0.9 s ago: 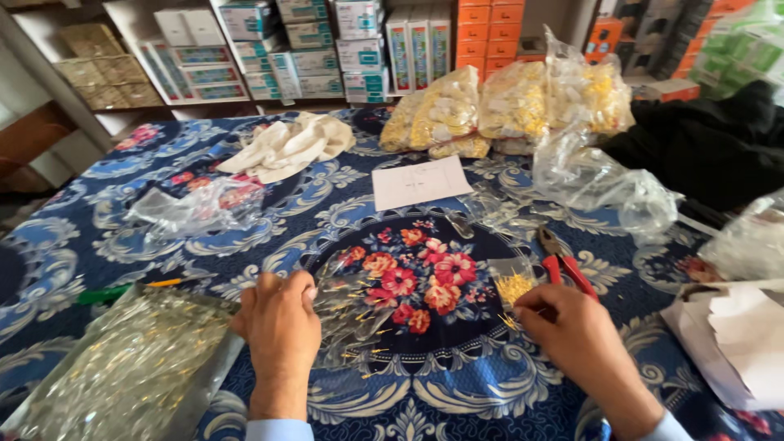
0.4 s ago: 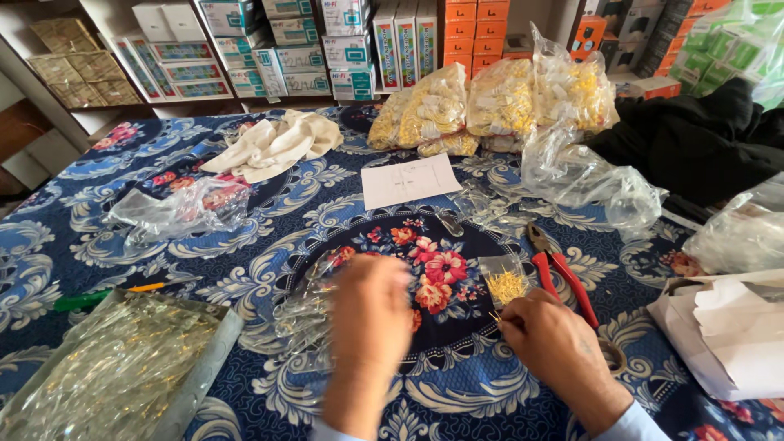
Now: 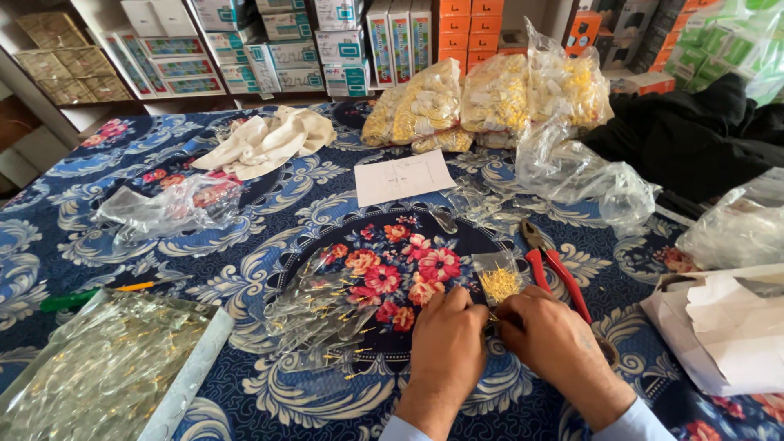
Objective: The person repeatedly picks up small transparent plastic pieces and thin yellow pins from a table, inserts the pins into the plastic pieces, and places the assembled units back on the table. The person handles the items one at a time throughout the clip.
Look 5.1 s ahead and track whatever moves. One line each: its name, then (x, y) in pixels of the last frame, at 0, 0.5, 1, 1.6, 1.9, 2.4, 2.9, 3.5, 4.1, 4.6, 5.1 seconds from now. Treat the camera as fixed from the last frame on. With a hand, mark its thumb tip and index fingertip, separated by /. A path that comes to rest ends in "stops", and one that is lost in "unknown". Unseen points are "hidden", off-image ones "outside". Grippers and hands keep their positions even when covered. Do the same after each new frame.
clear plastic teardrop piece: (443, 220) (443, 220) (443, 220) (443, 220) (443, 220) (443, 220) (443, 220) (453, 250) (462, 280) (463, 293) (477, 296)
thin yellow pin: hidden (498, 316) (493, 301) (504, 295) (498, 291) (499, 293) (504, 293) (521, 282) (503, 282) (496, 283) (495, 278)
left hand: (471, 328)/(478, 328) (476, 328)/(481, 319) (482, 300)/(476, 296) (496, 299)/(490, 297) (495, 297)/(491, 301) (488, 294)/(484, 295) (497, 309)/(495, 293) (438, 221)/(443, 218) (462, 291)/(454, 271) (461, 284)/(441, 260) (482, 294)/(483, 286)
right hand: (500, 326)/(503, 312) (504, 327)/(505, 310) (514, 294)/(503, 304) (518, 284)/(510, 295) (525, 279)/(508, 288) (517, 285)/(504, 294) (521, 286)/(513, 294) (530, 278)/(526, 284) (523, 277)/(515, 276) (516, 276)/(504, 281) (519, 275)/(513, 273)

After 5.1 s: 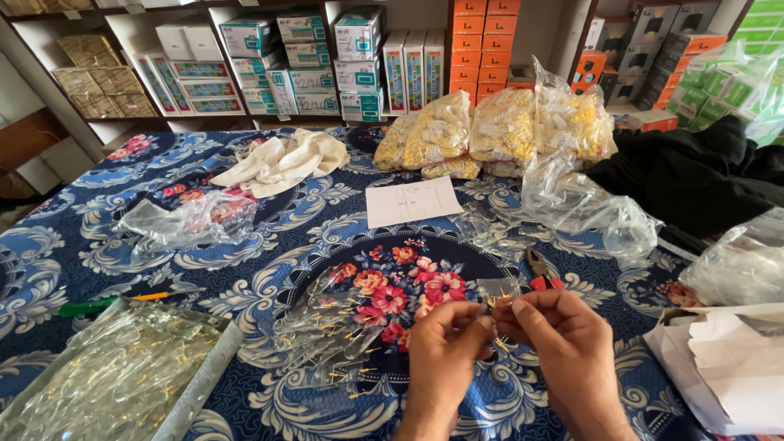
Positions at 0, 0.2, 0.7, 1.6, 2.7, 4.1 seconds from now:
clear plastic teardrop piece: (483, 323) (486, 321) (487, 320) (489, 328) (488, 331) (331, 302)
left hand: (487, 321)/(488, 314) (489, 319)/(490, 315) (495, 318)/(493, 315) (503, 328)/(504, 315) (502, 328)/(501, 328) (321, 302)/(321, 288)
right hand: (525, 304)/(518, 302) (518, 313)/(517, 303) (508, 321)/(512, 304) (522, 311)/(517, 310) (517, 322)/(511, 317) (509, 352)/(510, 339)

